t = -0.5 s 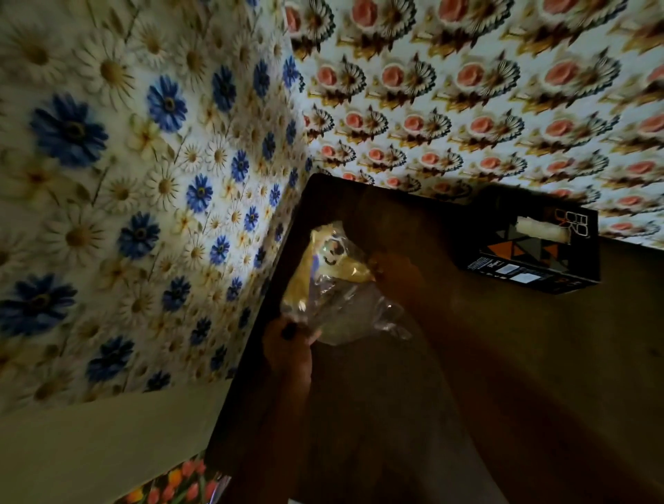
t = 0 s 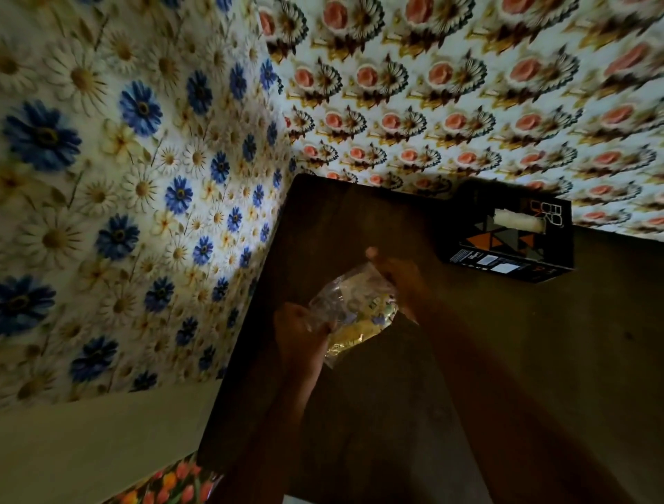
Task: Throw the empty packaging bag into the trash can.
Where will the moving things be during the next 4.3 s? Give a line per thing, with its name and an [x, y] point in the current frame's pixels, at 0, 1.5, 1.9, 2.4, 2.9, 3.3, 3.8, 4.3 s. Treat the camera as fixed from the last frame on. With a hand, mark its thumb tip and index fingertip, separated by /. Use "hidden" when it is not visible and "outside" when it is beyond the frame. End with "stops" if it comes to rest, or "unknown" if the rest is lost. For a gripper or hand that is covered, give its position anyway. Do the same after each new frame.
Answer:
clear and yellow plastic packaging bag: [355, 310] [605, 441] outside outside outside outside [654, 390] [627, 381]
left hand: [339, 312]/[313, 319] [594, 418]/[560, 386] outside outside outside outside [627, 401]/[612, 395] [624, 396]/[602, 384]
right hand: [365, 263]/[368, 277] [622, 445]/[641, 425] outside outside outside outside [663, 389]/outside [640, 381]/[638, 381]

